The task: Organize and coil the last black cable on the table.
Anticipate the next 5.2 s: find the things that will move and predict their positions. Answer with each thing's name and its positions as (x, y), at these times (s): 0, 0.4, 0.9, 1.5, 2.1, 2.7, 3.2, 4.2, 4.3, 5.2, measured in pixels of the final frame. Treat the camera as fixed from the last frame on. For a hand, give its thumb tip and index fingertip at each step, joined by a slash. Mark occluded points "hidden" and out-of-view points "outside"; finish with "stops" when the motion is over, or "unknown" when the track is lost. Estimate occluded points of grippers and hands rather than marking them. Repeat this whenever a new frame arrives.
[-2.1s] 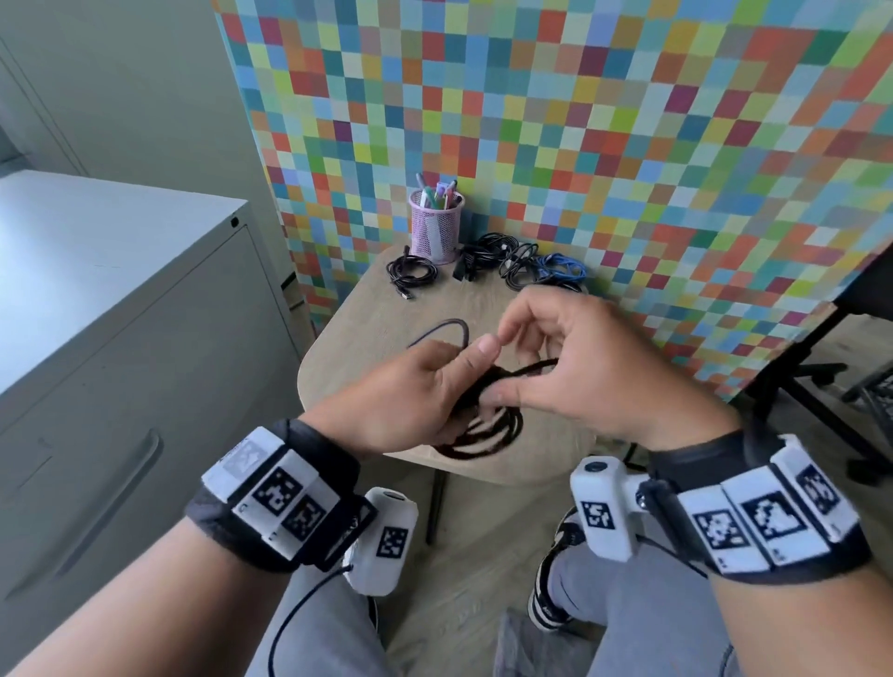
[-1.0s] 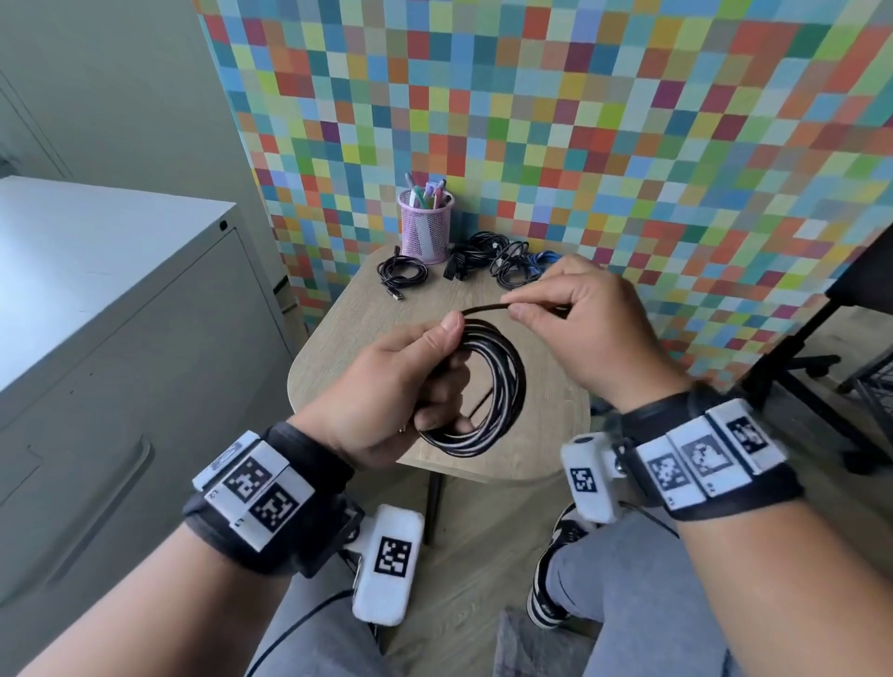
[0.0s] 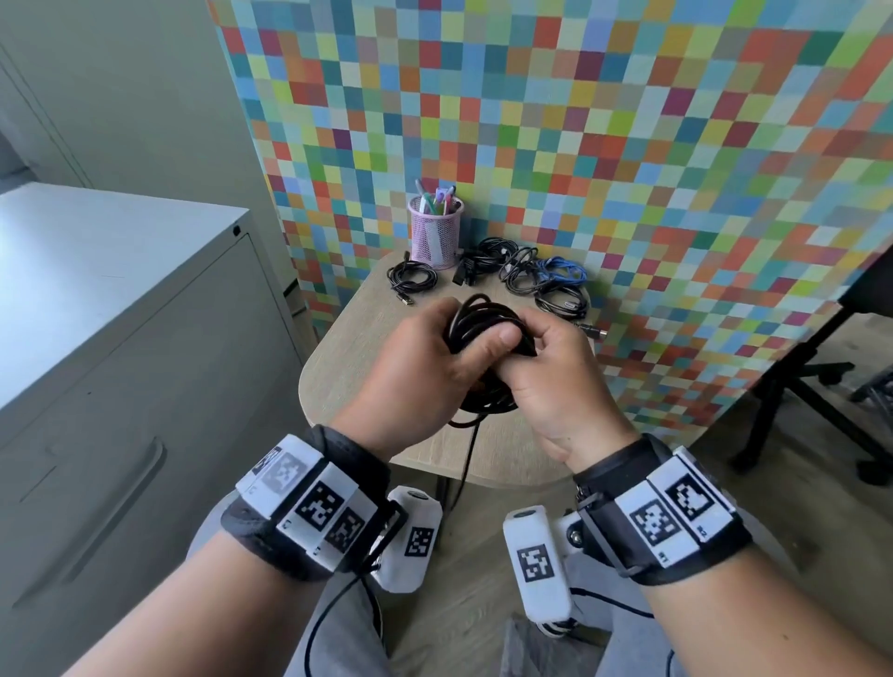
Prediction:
long black coiled cable: (486, 356) (477, 361) (465, 359) (430, 352) (438, 340) (429, 363) (443, 355) (465, 349) (460, 346) (424, 319)
left hand: (517, 326)/(489, 337) (466, 347)/(485, 343) (454, 355)/(458, 351) (409, 335)/(416, 312) (397, 318)/(430, 266) (420, 348)/(434, 342) (435, 338)/(441, 333) (432, 338)/(455, 329) (424, 334)/(451, 323) (378, 305)/(399, 297)
right hand: (490, 357)/(478, 335) (484, 359)/(476, 346) (489, 344)/(505, 351) (480, 351)/(479, 379) (496, 321)/(494, 357) (544, 314)/(530, 312) (467, 358)/(451, 360) (443, 377)/(457, 312) (465, 374)/(467, 308) (489, 347)/(489, 350)

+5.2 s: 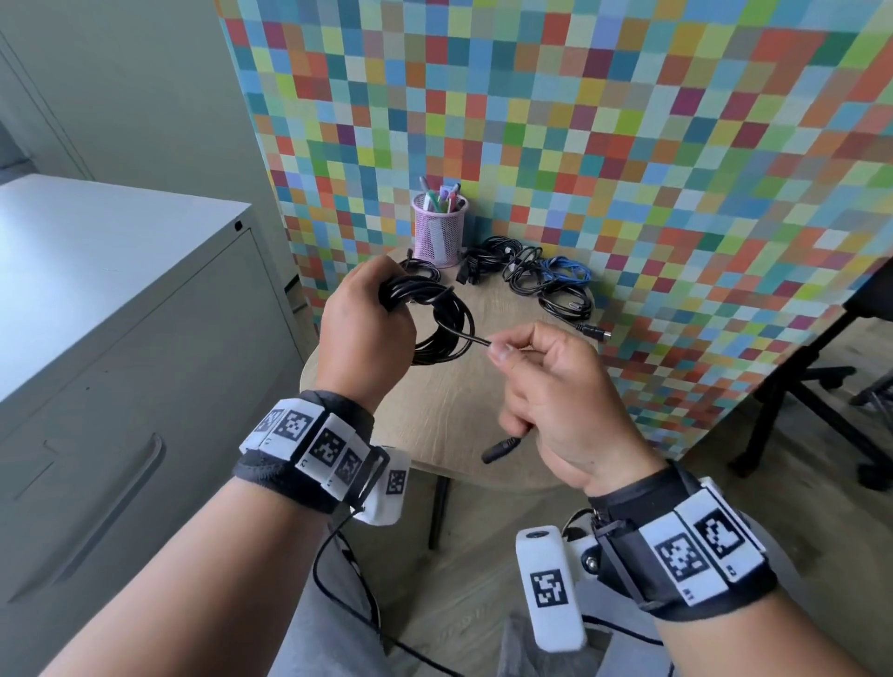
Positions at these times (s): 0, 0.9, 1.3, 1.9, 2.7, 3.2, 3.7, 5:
long black coiled cable: (428, 318) (472, 321) (475, 316) (441, 313) (514, 310) (509, 326) (513, 337) (486, 339)
left hand: (382, 304)/(403, 296) (459, 340)/(460, 361) (486, 338)/(468, 367) (431, 332)/(441, 357) (476, 287)/(460, 332) (466, 277)/(468, 293) (469, 288)/(463, 263) (465, 332)/(458, 301)
right hand: (494, 347)/(494, 351) (500, 331)/(492, 333) (494, 332)/(487, 354) (557, 341)/(544, 334) (518, 317)/(497, 330) (508, 317)/(503, 322) (509, 311)/(520, 276) (509, 336)/(533, 312)

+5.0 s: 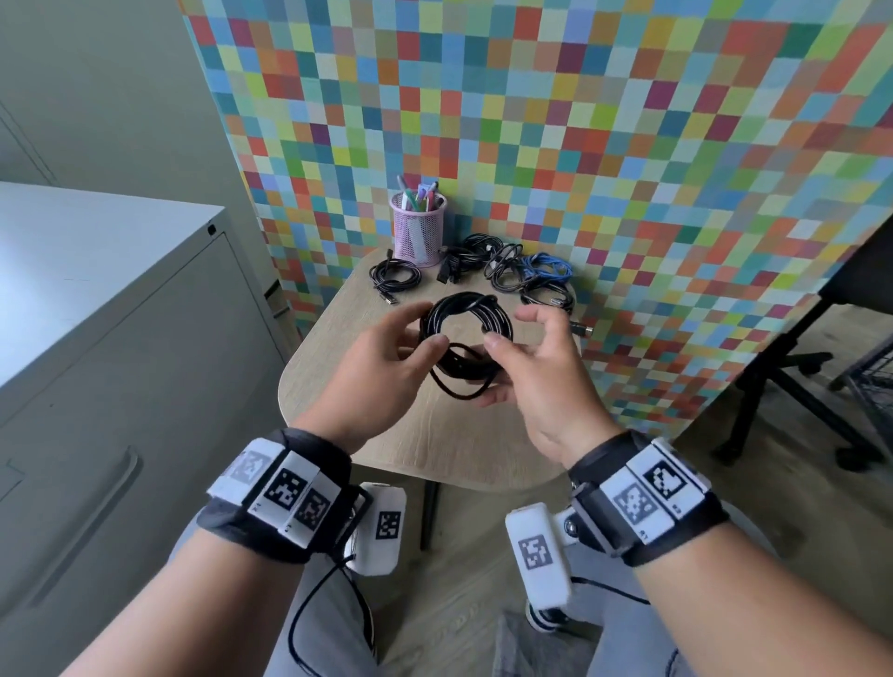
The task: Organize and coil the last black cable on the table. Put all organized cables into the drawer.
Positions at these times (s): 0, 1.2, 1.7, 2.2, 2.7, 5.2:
long black coiled cable: (466, 339) (465, 313) (459, 312) (459, 306) hidden hidden
left hand: (443, 333)/(437, 301) (440, 320)/(435, 295) (443, 322)/(445, 315) (400, 330)/(408, 336) unknown
right hand: (489, 336)/(513, 310) (477, 312)/(468, 288) (465, 317)/(454, 299) (455, 309)/(452, 291) unknown

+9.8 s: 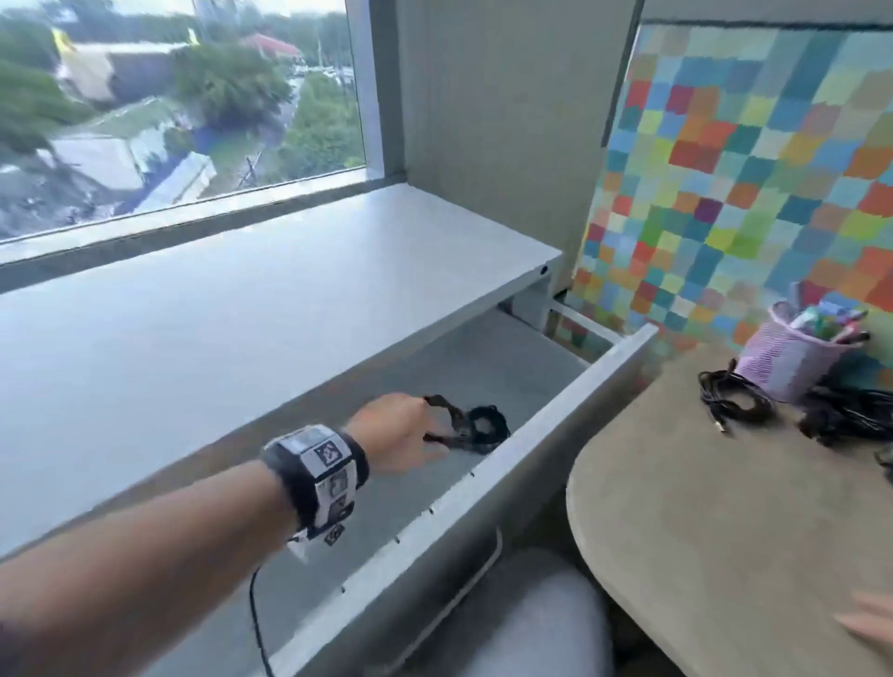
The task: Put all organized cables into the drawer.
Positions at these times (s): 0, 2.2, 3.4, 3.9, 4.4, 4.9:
blue coiled cable: hidden outside hidden hidden (359, 510) (359, 510)

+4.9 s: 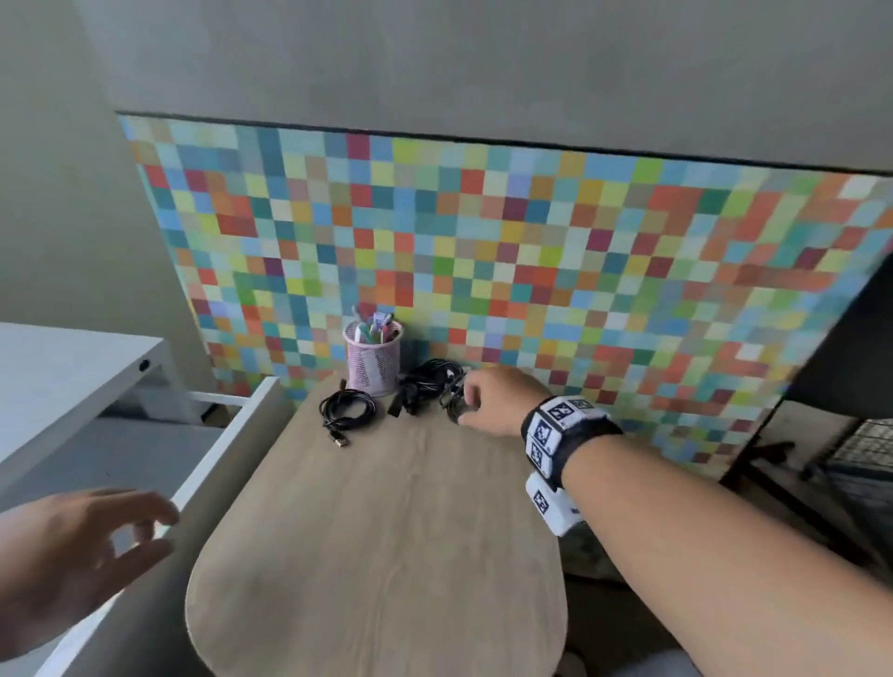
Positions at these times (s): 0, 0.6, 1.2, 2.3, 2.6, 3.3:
black cable with white charger: (458, 398) (465, 396) (411, 445) (243, 483) hidden hidden
left hand: (155, 544)/(152, 537) (209, 530)/(206, 515) (443, 463)/(434, 425) (191, 438)/(189, 433) unknown
right hand: (463, 422)/(470, 408) (474, 428)/(490, 424) (423, 445)/(447, 456) (342, 556)/(345, 500) unknown

